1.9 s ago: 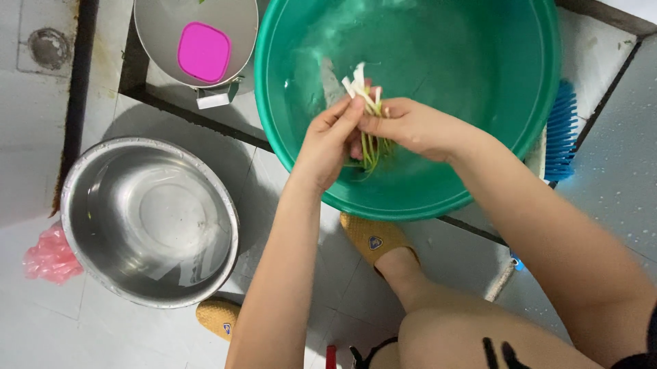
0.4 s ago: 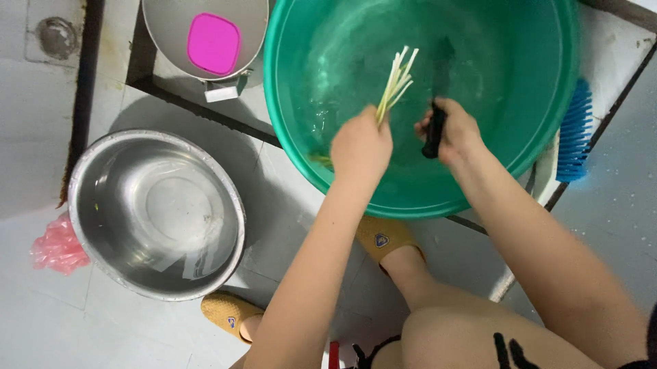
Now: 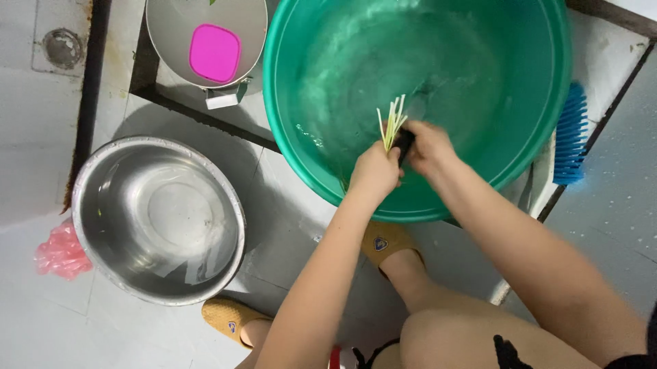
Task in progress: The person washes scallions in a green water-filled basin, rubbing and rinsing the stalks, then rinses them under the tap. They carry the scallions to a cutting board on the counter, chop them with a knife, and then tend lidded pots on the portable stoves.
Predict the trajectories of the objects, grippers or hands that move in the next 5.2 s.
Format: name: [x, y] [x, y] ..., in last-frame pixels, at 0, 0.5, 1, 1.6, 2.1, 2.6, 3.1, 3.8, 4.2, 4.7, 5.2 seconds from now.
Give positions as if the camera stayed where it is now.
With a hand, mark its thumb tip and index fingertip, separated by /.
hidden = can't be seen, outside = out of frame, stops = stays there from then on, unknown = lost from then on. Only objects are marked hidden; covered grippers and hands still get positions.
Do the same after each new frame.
bunch of scallions: [387, 141] [377, 140] [364, 143] [368, 130] [363, 125] [369, 128] [371, 131] [382, 131] [383, 132] [391, 145] [386, 116]
black-handled knife: [413, 121] [407, 118] [439, 113] [432, 80] [409, 82] [419, 79] [402, 85] [420, 77] [411, 83] [426, 121] [412, 76]
left hand: [399, 147]/[397, 153] [388, 142]/[391, 146] [375, 134]/[368, 132] [371, 130]/[383, 120] [367, 125]/[378, 123] [370, 127]/[380, 125] [374, 122]/[385, 126] [378, 126]/[394, 134] [386, 113]/[395, 133] [367, 178]/[368, 145] [400, 127]/[393, 96]
right hand: [406, 117]/[398, 117] [429, 95]/[411, 109] [432, 123]/[434, 121] [402, 87]/[404, 88] [380, 97]/[384, 99] [386, 88]/[387, 87] [373, 109]/[378, 110] [395, 90]/[391, 94] [387, 100]/[388, 101] [412, 126]/[418, 127] [387, 99]/[392, 100]

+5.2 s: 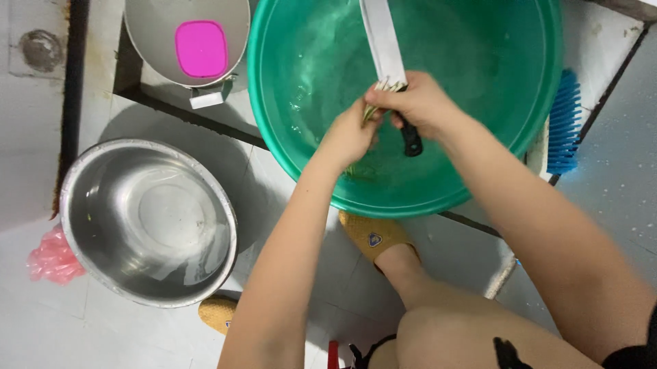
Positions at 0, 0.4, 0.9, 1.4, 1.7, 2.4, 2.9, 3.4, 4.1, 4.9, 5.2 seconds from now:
bunch of scallions: [370, 115] [354, 146] [375, 104] [434, 19] outside outside outside [295, 5] outside outside outside
black-handled knife: [393, 74] [403, 107] outside hidden hidden outside [643, 18] outside outside outside outside
left hand: [384, 125]/[377, 94] [358, 133]/[346, 137] [392, 53]/[396, 51] outside outside outside outside outside outside outside outside
right hand: [369, 98]/[375, 99] [420, 125]/[412, 100] outside unknown

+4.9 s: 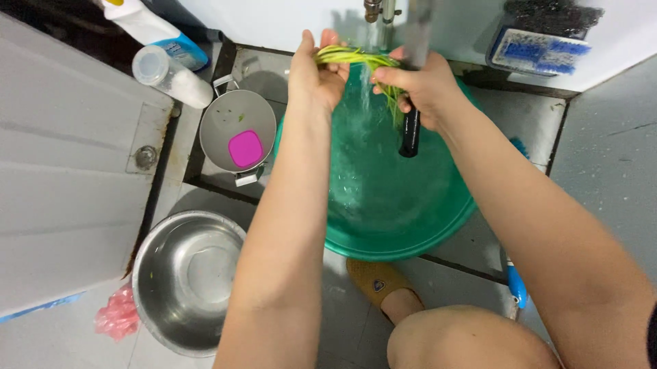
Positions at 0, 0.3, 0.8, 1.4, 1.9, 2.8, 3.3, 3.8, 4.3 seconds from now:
bunch of scallions: [357, 57] [335, 44] [387, 36] [367, 72] [363, 87] [285, 119] [227, 160] [200, 154] outside
black-handled knife: [415, 67] [392, 53] [448, 53] [416, 54] [423, 79] [436, 128] [436, 132] [388, 122] [322, 111]
metal tap with lever: [373, 8] [373, 8] [373, 8] [373, 8] outside stops
left hand: [307, 36]/[328, 35] [289, 42]/[299, 30] [341, 36]/[365, 22] [345, 37]/[359, 33] [369, 52]/[379, 54] [287, 88]/[308, 99] [229, 145]/[260, 149] [195, 144]/[224, 156] outside
right hand: [377, 71]/[388, 61] [357, 51]/[362, 46] [419, 36]/[421, 27] [395, 52]/[392, 59] outside [432, 142]/[431, 130] [415, 147]/[418, 143] [364, 127]/[370, 124] [284, 118]/[322, 118]

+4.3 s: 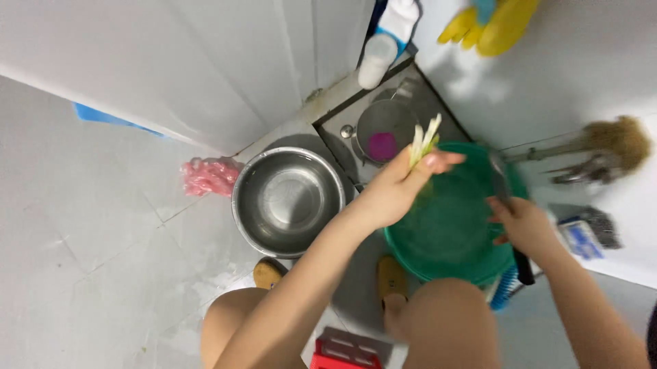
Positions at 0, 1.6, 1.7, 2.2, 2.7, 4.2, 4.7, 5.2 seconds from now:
bunch of scallions: [423, 154] hidden hidden hidden hidden hidden outside hidden
black-handled knife: [510, 213] hidden [556, 222] hidden hidden hidden hidden hidden

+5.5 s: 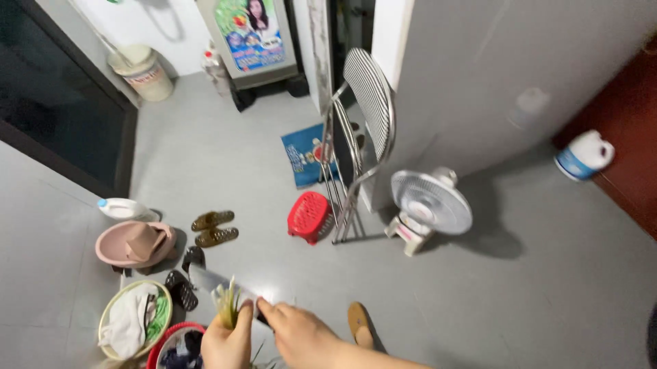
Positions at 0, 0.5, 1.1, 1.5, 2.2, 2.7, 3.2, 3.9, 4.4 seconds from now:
bunch of scallions: [228, 318] [214, 243] [352, 359] outside outside outside outside outside outside
black-handled knife: [234, 294] [235, 241] [326, 349] outside outside outside outside outside outside
small white electric fan: [429, 205] [429, 205] [430, 198] [425, 200] [443, 202] [438, 201] [438, 201] hidden hidden
left hand: [250, 301]/[251, 303] [230, 240]/[231, 248] [321, 355]/[332, 357] outside outside outside outside outside outside

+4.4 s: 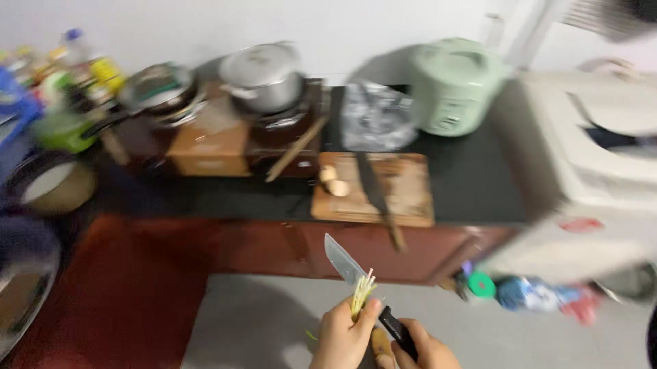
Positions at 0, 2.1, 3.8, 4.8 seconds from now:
bunch of scallions: [357, 302] hidden outside [275, 214]

